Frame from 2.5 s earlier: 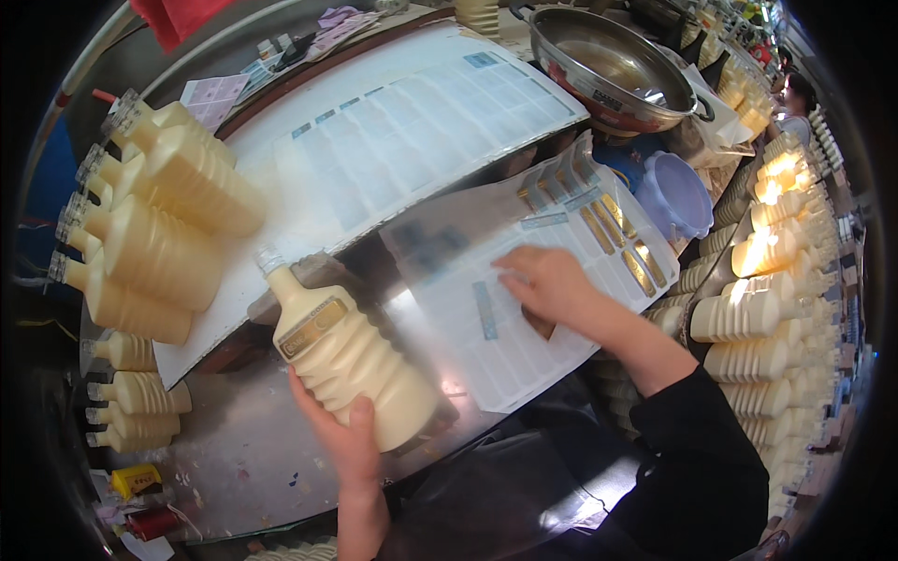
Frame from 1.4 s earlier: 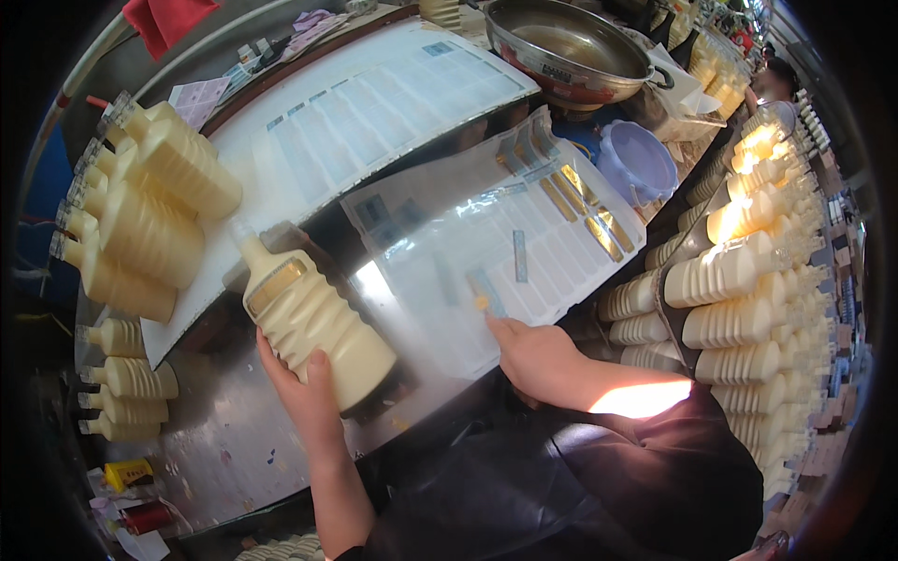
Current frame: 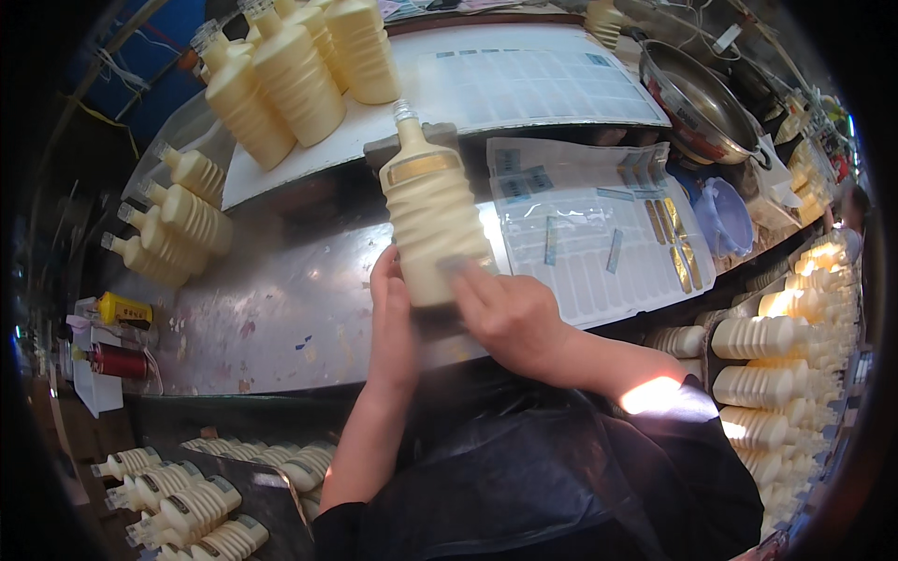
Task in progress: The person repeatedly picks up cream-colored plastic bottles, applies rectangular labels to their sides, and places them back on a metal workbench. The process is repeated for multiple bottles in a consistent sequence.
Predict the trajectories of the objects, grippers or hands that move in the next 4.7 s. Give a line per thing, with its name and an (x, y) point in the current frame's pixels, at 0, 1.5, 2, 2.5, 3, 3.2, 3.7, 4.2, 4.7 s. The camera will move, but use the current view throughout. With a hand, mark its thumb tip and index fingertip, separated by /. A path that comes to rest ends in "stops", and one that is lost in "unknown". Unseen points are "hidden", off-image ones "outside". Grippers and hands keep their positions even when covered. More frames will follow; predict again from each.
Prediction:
brown flat scraper card: hidden (501, 325) (513, 323) (504, 316) (514, 326) stops
wide blue-green label with gold emblem: (457, 269) (444, 282) stops
left hand: (394, 277)/(400, 246) (423, 277)/(386, 250) (419, 276)/(388, 250) (424, 275)/(389, 249) (414, 277)/(389, 247) (416, 279)/(389, 247) (409, 279)/(388, 249) (419, 283)/(390, 250) (421, 285)/(392, 249)
right hand: (476, 302)/(461, 277) (460, 266)/(476, 243) (467, 271)/(477, 251) (476, 251)/(485, 225) (469, 269)/(467, 259) (468, 270)/(466, 260) (478, 262)/(465, 253) (474, 268)/(465, 257) (474, 268)/(465, 256)

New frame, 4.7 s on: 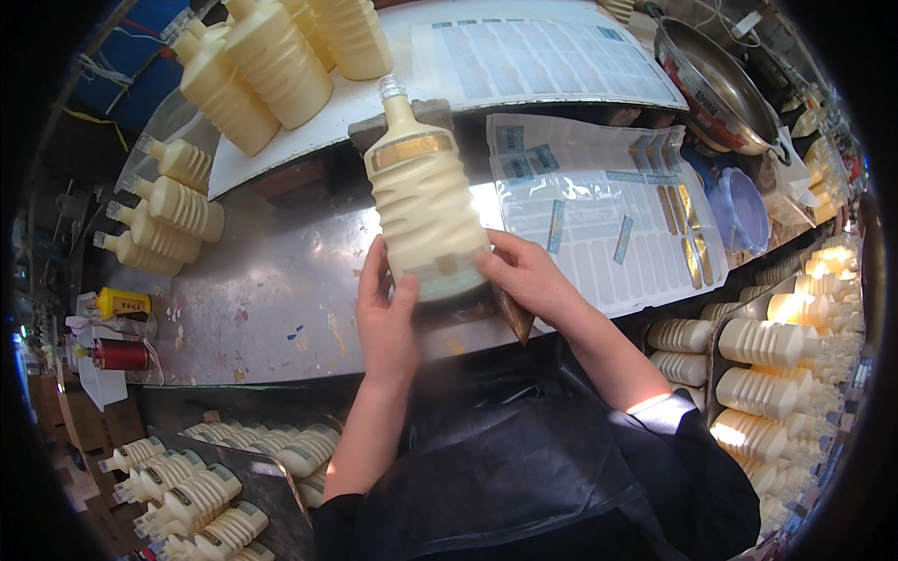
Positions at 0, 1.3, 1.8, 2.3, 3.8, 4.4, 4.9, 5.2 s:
brown flat scraper card: (518, 317) (537, 297) (537, 307) (529, 317) (518, 324) (500, 246) (494, 241) (504, 282)
wide blue-green label with gold emblem: (443, 275) (471, 262) (447, 272) stops
left hand: (413, 275)/(383, 235) (465, 293)/(403, 246) (439, 302)/(389, 251) (411, 295)/(383, 249) (410, 279)/(395, 250) (426, 282)/(396, 246) (427, 291)/(386, 250) (461, 314)/(412, 275)
right hand: (471, 257)/(463, 241) (504, 235)/(481, 234) (502, 256)/(475, 237) (493, 250)/(468, 224) (477, 262)/(472, 230) (500, 245)/(495, 219) (482, 266)/(486, 239) (510, 266)/(516, 245)

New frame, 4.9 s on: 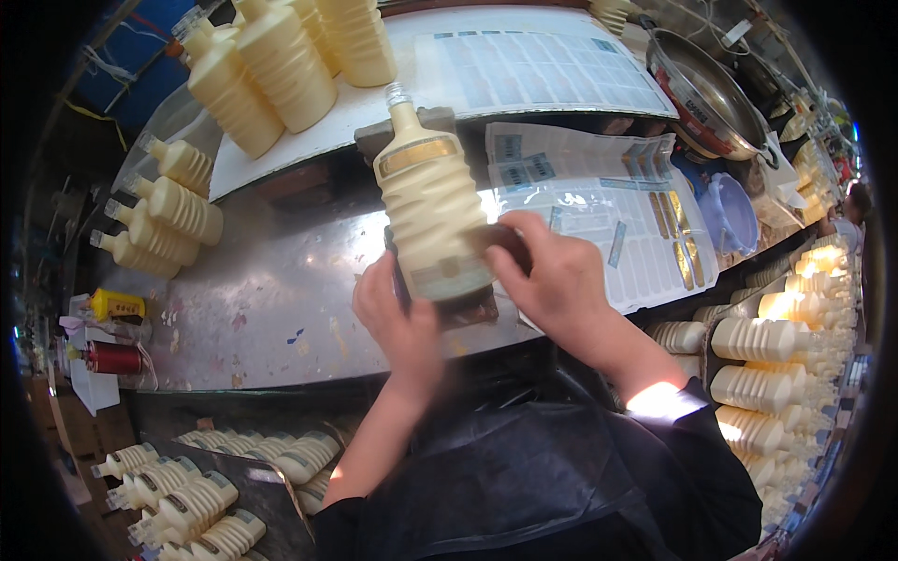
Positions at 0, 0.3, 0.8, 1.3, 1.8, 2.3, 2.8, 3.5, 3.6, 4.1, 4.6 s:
brown flat scraper card: (497, 244) (504, 285) (492, 253) hidden hidden hidden (497, 280) (504, 281) (509, 277) (506, 269) (474, 266)
wide blue-green label with gold emblem: (446, 275) (448, 278) (455, 268) (463, 268) (461, 269) (458, 270) (449, 279) stops
left hand: (430, 294)/(389, 253) (462, 317)/(414, 278) (438, 290)/(397, 255) (439, 291)/(404, 254) (447, 293)/(406, 255) (433, 298)/(396, 258) (416, 271)/(390, 242) (401, 269)/(397, 243) (398, 271)/(393, 242) (404, 272)/(396, 242) (408, 272)/(398, 242)
right hand: (485, 268)/(489, 242) (510, 269)/(515, 249) (517, 272)/(499, 253) (472, 329)/(454, 310) (471, 293)/(449, 269) (457, 314)/(444, 296) (502, 264)/(511, 246) (514, 264)/(517, 250) (516, 261)/(520, 245) (519, 256)/(520, 240) (503, 301)/(482, 282)

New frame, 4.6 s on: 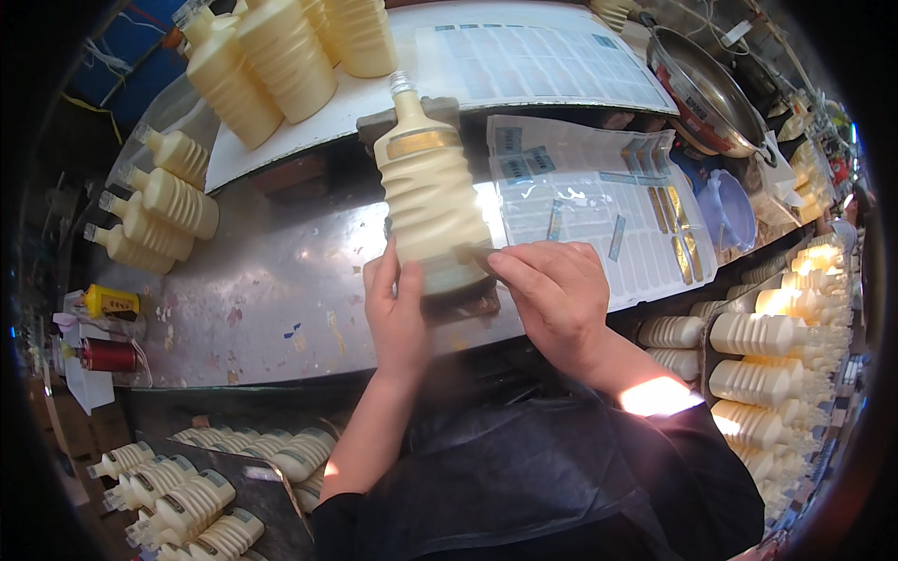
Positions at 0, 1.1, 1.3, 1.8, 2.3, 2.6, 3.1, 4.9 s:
brown flat scraper card: (478, 257) (511, 252) (510, 253) (509, 253) (513, 256) hidden hidden (523, 265)
left hand: (410, 263)/(399, 233) (448, 288)/(393, 244) (448, 289)/(391, 245) unknown
right hand: (507, 292)/(487, 273) (522, 261)/(518, 237) (522, 261)/(518, 237) (520, 263)/(515, 240) (521, 267)/(519, 243) (475, 323)/(457, 307) (435, 343)/(418, 334) (486, 198)/(479, 231)

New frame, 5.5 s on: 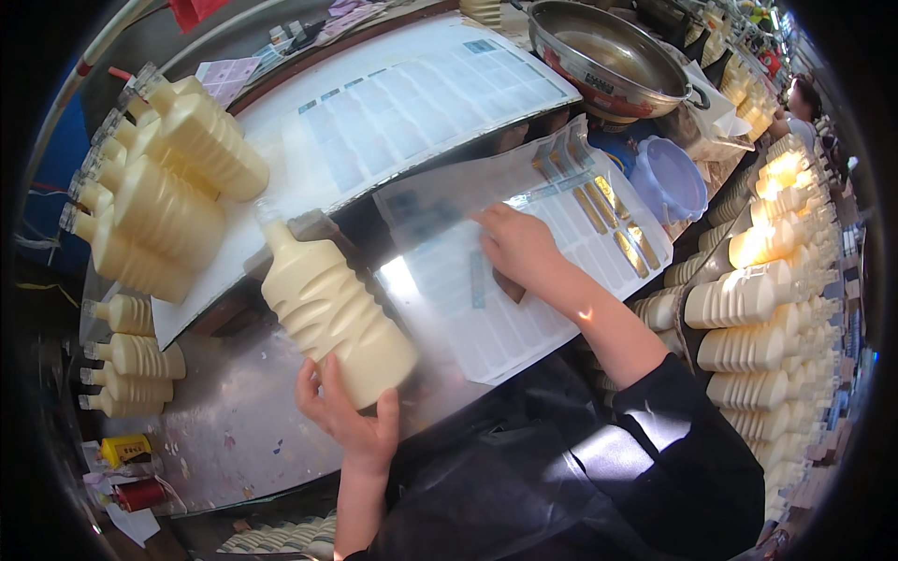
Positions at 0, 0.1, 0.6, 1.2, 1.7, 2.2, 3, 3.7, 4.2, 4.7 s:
cream ribbed bottle with gold shoulder label: (333, 316) (332, 315) (332, 314) (340, 314) (337, 317) (350, 321) (348, 317) (345, 319) (349, 318) (353, 314)
brown flat scraper card: (509, 286) (520, 295) hidden hidden (422, 318) (411, 309) (399, 298) (396, 304) (395, 302) (423, 281)
narrow blue-green label strip: (477, 280) (477, 280) (488, 327) (514, 365) (418, 330) (302, 280) (317, 273) (312, 278) (313, 278) (324, 271)
left hand: (392, 389)/(327, 358) (391, 389)/(327, 359) (389, 384)/(318, 357) (397, 381)/(324, 353) (338, 361)/(286, 328) (297, 282)/(288, 272) (284, 288)/(282, 272) (271, 296)/(283, 273) (289, 288)/(290, 273) (291, 311)/(285, 288)
right hand: (490, 243)/(481, 225) (502, 257)/(490, 242) (516, 331)/(499, 311) (545, 368)/(535, 354) (366, 272)/(351, 271) (356, 263)/(331, 262) (339, 250)/(341, 244) (332, 249)/(340, 237) (328, 266)/(347, 239) (360, 231)/(359, 236)

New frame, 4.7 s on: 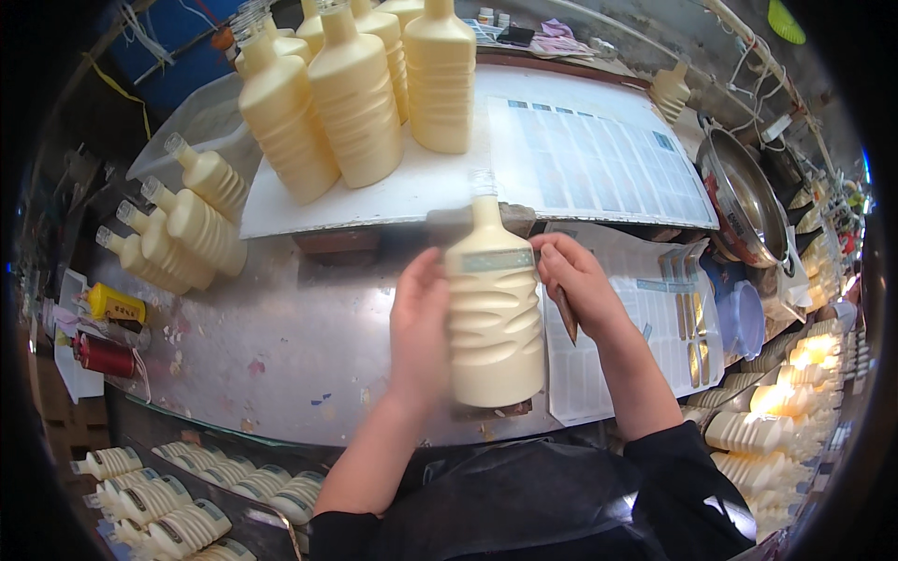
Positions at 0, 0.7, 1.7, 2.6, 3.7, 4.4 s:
brown flat scraper card: (567, 313) (555, 340) (546, 321) (470, 204) (486, 193) (521, 210)
left hand: (442, 280)/(435, 253) (458, 306)/(437, 262) (437, 253)/(445, 250) (430, 250)/(449, 246) (424, 253)/(461, 246) (455, 256)/(452, 250)
right hand: (540, 244)/(524, 245) (533, 272)/(506, 256) (514, 250)/(514, 243) (496, 214)/(500, 182) (490, 197)/(486, 181) (535, 216)/(533, 184)

